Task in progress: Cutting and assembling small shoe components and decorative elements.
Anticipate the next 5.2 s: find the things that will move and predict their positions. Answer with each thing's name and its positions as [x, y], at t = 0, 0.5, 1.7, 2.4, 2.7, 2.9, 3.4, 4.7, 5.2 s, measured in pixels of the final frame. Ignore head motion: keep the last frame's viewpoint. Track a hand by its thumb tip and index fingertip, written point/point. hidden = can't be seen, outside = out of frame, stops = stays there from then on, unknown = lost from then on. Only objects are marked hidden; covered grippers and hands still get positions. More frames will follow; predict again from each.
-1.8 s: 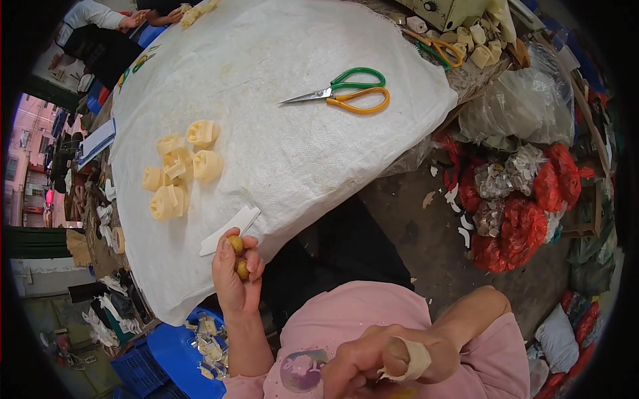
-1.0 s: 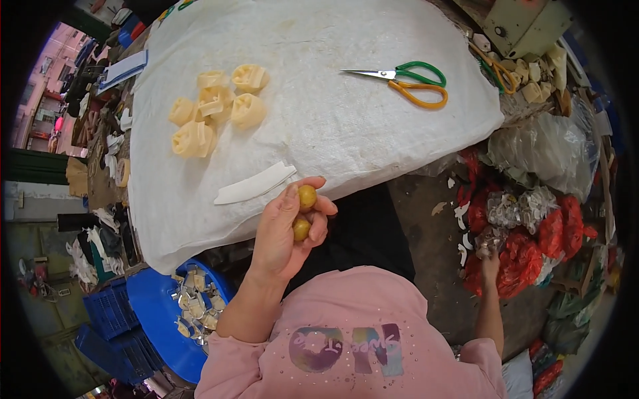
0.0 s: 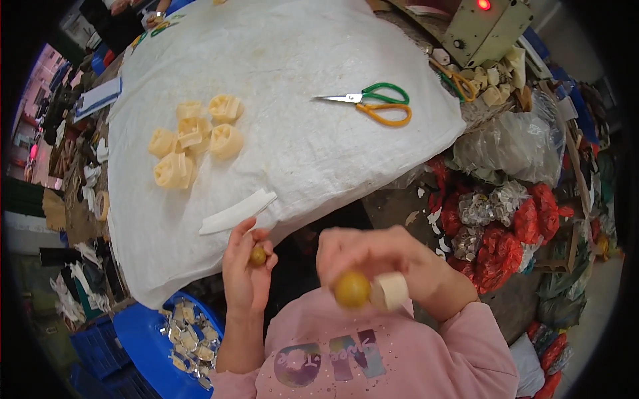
small round yellow-green fruit: [352, 289] hidden hidden hidden hidden hidden hidden hidden [381, 338]
small round yellow-green fruit: [258, 256] [252, 250] [233, 237] [226, 243] [221, 244] [215, 244] [216, 242] [216, 247] [230, 236]
left hand: [246, 235]/[253, 221] [257, 251]/[244, 231] [234, 244]/[225, 225] [228, 250]/[219, 232] [224, 251]/[215, 234] [218, 252]/[209, 235] [218, 248]/[207, 231] [217, 254]/[208, 237] [231, 245]/[221, 226]
right hand: [364, 305]/[325, 283] outside [371, 241]/[377, 231] [364, 245]/[374, 226] [366, 244]/[375, 226] [364, 241]/[369, 223] [355, 237]/[348, 228] [384, 350]/outside [388, 303]/[338, 357]

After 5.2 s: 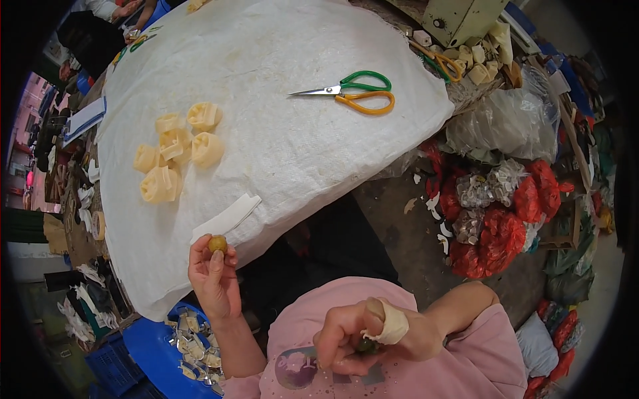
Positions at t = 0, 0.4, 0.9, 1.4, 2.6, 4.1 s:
small round yellow-green fruit: [365, 344] [372, 363] [379, 367] [389, 366] hidden hidden
small round yellow-green fruit: [218, 244] [220, 244] [221, 244] [223, 243] [217, 226] [228, 230]
right hand: [367, 310]/[326, 363] [385, 347]/[335, 395] [376, 381]/[330, 390] [412, 345]/[357, 398] [463, 242]/[468, 238] [422, 242]/[412, 234]

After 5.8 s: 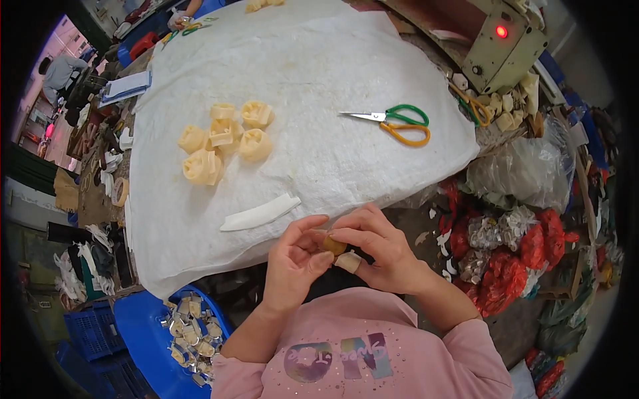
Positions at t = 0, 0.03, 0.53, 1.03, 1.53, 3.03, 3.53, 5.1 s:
small round yellow-green fruit: [335, 242] [336, 241] [359, 230] [370, 239] hidden hidden hidden hidden
left hand: [332, 256]/[324, 217] [331, 257]/[324, 216] [258, 281]/[252, 273] [254, 267]/[264, 270] [248, 275]/[261, 275] [249, 267]/[259, 270] [247, 268]/[255, 272] [252, 277]/[252, 278]
right hand: [340, 257]/[335, 236] [340, 255]/[335, 233] [368, 244]/[355, 209] [380, 258]/[369, 214] outside [407, 238]/[393, 244] [406, 237]/[390, 244] [279, 279]/[247, 293]

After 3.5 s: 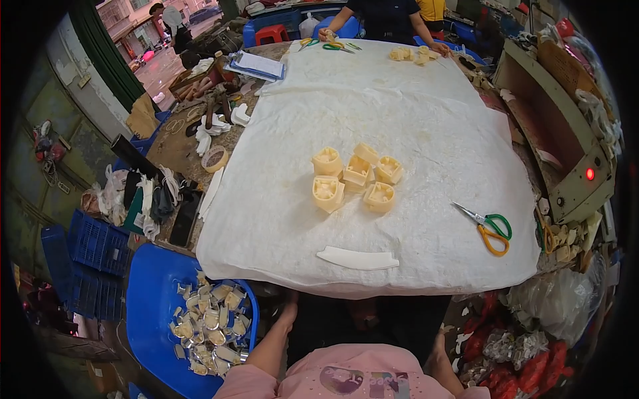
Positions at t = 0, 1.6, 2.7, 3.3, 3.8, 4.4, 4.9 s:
small round yellow-green fruit: hidden hidden hidden hidden hidden [393, 379] [408, 355]
right hand: [441, 323]/[424, 324] [411, 328]/[368, 329] [450, 385]/outside [443, 360]/outside [424, 365]/outside [420, 366]/outside [420, 319]/[392, 354]

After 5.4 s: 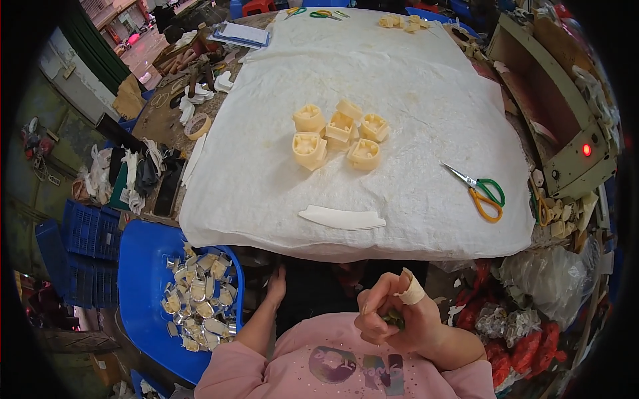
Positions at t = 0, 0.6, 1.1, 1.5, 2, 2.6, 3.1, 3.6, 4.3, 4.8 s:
small round yellow-green fruit: [393, 319] [385, 320] [383, 323] [379, 324] [373, 343] [371, 347] [373, 342] [376, 365] [439, 306] [448, 365]
right hand: [407, 271]/[371, 308] [399, 273]/[359, 308] [395, 274]/[354, 316] [390, 275]/[349, 318] [380, 303]/[331, 342] [375, 322]/[337, 351] [378, 314]/[337, 342] [370, 371]/[346, 378] [462, 273]/[428, 293] [457, 362]/[453, 360]

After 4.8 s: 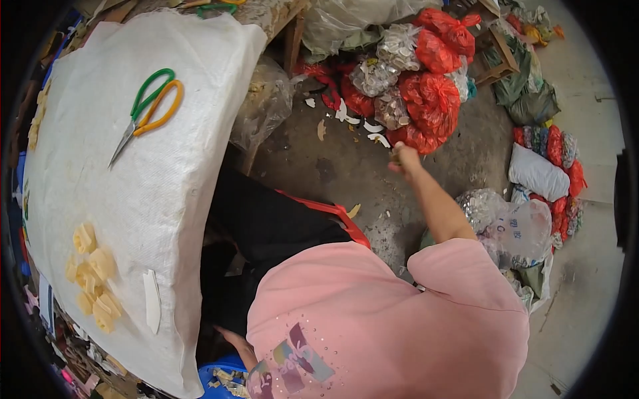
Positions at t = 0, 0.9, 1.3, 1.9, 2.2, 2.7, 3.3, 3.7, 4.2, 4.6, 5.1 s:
curved white and silver strip: [152, 301] [152, 301] [152, 301] [152, 301] [152, 301] [152, 301] [152, 301] [156, 310] [160, 313] [156, 303] [158, 303]
right hand: [396, 146]/[392, 147] [382, 140]/[384, 133] [267, 153]/[267, 158] [269, 152]/[275, 160] [263, 161]/[276, 163] [258, 204]/[258, 174] [199, 278]/[179, 278] [163, 304]/[155, 304] [166, 306]/[161, 305] [163, 297]/[158, 300] [156, 292]/[151, 297]

